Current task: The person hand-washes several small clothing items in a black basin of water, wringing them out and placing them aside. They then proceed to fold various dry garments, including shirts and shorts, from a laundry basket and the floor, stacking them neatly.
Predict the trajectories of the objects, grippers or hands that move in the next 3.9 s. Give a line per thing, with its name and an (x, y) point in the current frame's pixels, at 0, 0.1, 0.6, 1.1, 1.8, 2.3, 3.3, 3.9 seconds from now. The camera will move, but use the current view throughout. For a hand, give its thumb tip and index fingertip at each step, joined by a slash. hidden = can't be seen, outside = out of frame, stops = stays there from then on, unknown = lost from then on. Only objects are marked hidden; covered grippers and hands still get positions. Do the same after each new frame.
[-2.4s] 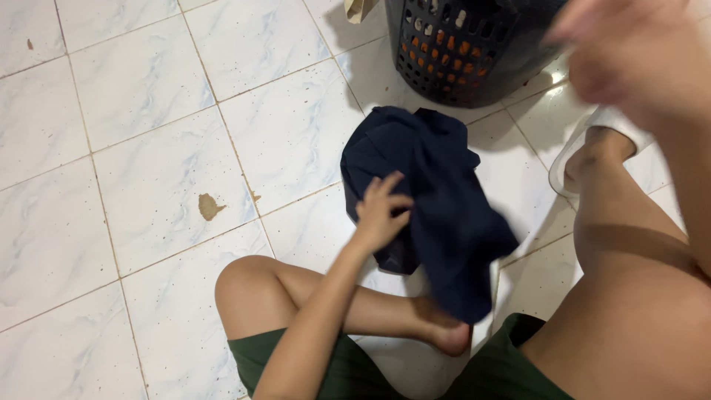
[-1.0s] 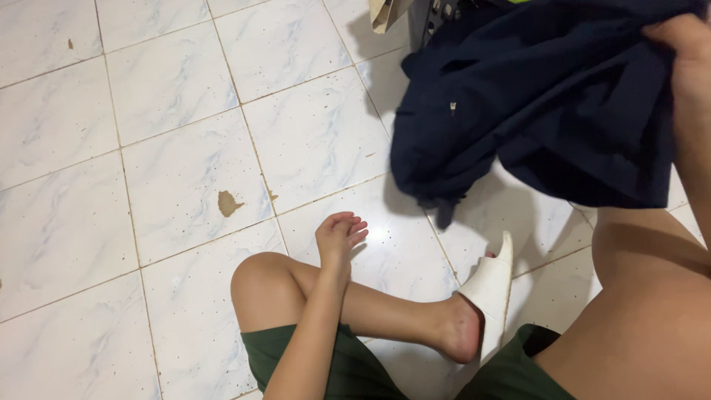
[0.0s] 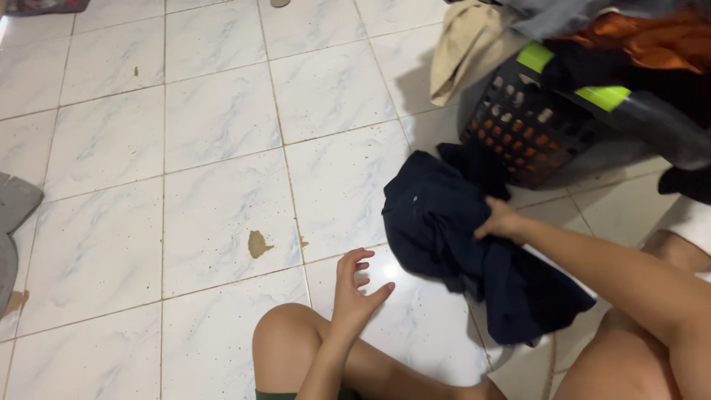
navy blue garment: (472, 244) (452, 251) (297, 267) outside (72, 300) stops
left hand: (395, 288)/(375, 253) (401, 290)/(378, 245) (305, 248)/(281, 225) (114, 228)/(122, 216) (398, 281)/(403, 273) (401, 291)/(406, 283) (534, 306)/(544, 276) (490, 312)/(498, 298)
right hand: (474, 237)/(477, 203) (459, 245)/(459, 226) (391, 263)/(363, 221) (430, 243)/(417, 218) outside outside outside outside

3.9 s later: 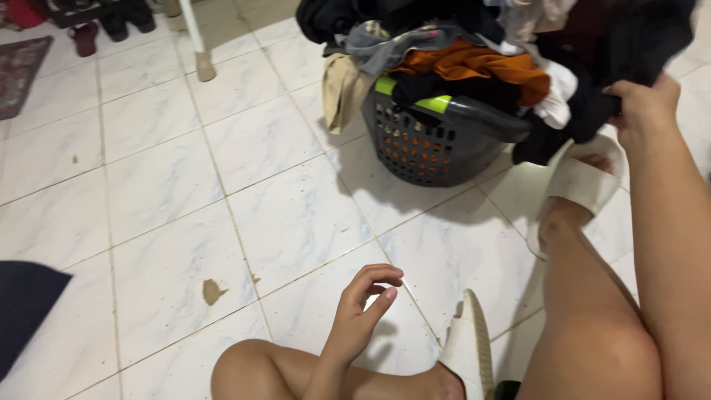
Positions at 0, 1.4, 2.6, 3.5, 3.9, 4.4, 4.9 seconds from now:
black undershorts: (639, 56) (310, 249) (401, 276) (340, 262) (367, 226) (407, 227) (401, 227)
left hand: (394, 292)/(400, 278) (303, 203)/(328, 205) (371, 264)/(369, 247) (300, 205)/(342, 193) (332, 241)/(344, 224) (350, 264)/(354, 257) (318, 243)/(326, 247)
right hand: (609, 85)/(625, 65) (414, 299)/(368, 254) (396, 218)/(369, 226) (388, 297)/(362, 286) (415, 164)/(377, 198) (537, 106)/(494, 176) (458, 129)/(442, 152)

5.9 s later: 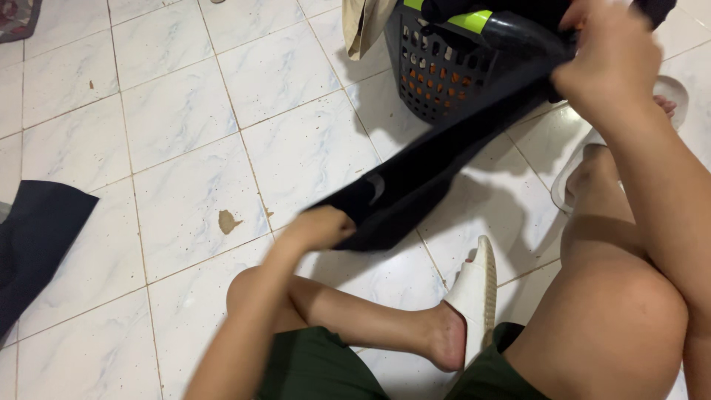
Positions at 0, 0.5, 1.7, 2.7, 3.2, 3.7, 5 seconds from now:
black undershorts: (428, 167) (391, 214) (350, 169) (60, 274) stops
black bra: hidden hidden hidden hidden outside hidden (413, 253)
left hand: (348, 230)/(348, 231) (318, 221)/(307, 214) (397, 191)/(380, 182) (260, 208)/(264, 200) (401, 240)/(408, 238) (399, 250)/(408, 248) (406, 262)/(395, 222)
right hand: (568, 74)/(564, 40) (558, 112)/(554, 99) (392, 187)/(379, 185) (437, 138)/(424, 120) (602, 38)/(647, 22) (569, 53)/(590, 43) (406, 178)/(410, 169)

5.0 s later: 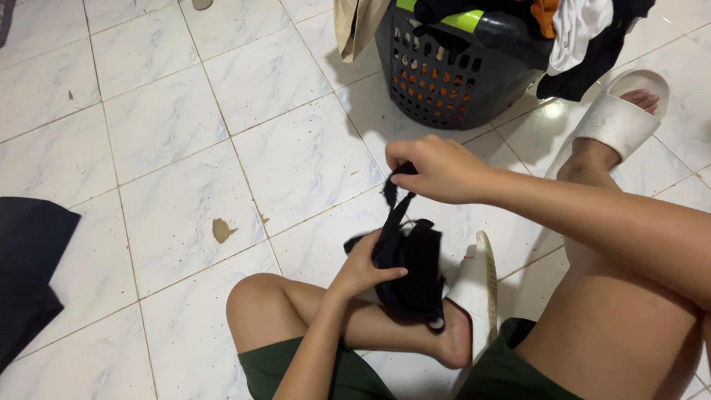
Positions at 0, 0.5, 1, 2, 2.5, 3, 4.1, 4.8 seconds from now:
black bra: (409, 264) (455, 241) outside outside stops
black and red jersey: hidden hidden hidden (608, 31) (626, 26) outside (467, 155) (470, 179)
black sock: (575, 78) (575, 78) (575, 78) hidden hidden (625, 83) (533, 188) hidden
left hand: (400, 269)/(387, 229) (414, 222)/(404, 197) (431, 206)/(420, 176) (428, 224)/(431, 219) (422, 220)/(425, 215) (488, 189)/(483, 141) (450, 160)/(441, 147) (347, 221)/(352, 210)
right hand: (396, 187)/(400, 178) (443, 219)/(411, 190) (633, 128)/(638, 107) (579, 75)/(570, 69) (647, 43)/(628, 22) outside (541, 142)/(526, 87) (482, 235)/(478, 226)

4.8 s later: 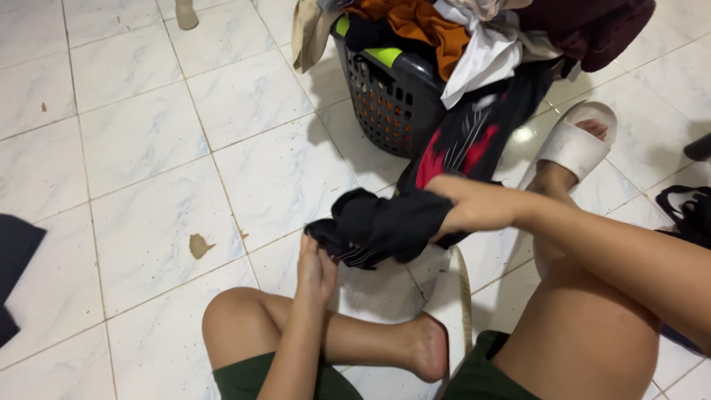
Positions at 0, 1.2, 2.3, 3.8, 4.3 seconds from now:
black and red jersey: (428, 189) (331, 240) (348, 253) (351, 235) (378, 237)
black sock: hidden (460, 217) outside hidden hidden
left hand: (315, 229)/(320, 219) (307, 251)/(291, 251) (260, 240)/(245, 240) (330, 208)/(321, 201) (381, 222)/(366, 217)
right hand: (432, 239)/(430, 232) (481, 233)/(469, 233) (63, 239)/(38, 220) (411, 220)/(390, 224) (421, 210)/(452, 204)

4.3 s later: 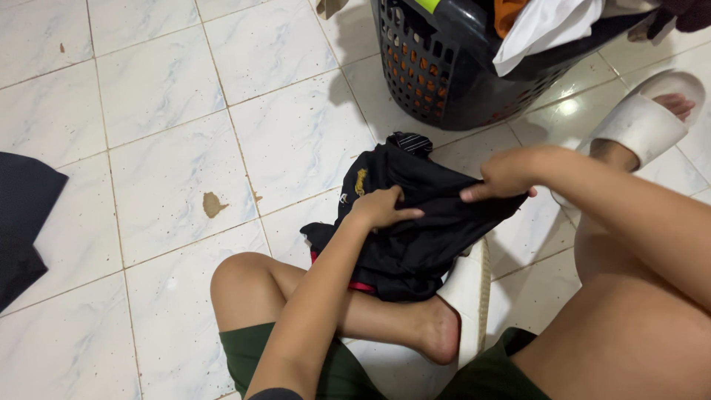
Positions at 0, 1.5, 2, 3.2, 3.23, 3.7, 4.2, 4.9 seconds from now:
black and red jersey: (411, 222) (427, 211) (428, 202) (436, 164) (434, 164) (376, 224) (372, 235) (425, 180)
left hand: (415, 206)/(398, 199) (405, 165)/(407, 146) (383, 135)/(437, 138) (298, 181)/(307, 175) (299, 177)/(310, 170) (417, 161)/(414, 157) (426, 204)/(416, 196) (332, 162)/(330, 132)
right hand: (465, 198)/(500, 194) (461, 144)/(445, 140) (457, 132)/(444, 106) (605, 17)/(591, 12) (592, 27)/(581, 19) (424, 175)/(406, 135) (438, 213)/(404, 151) (522, 65)/(530, 72)

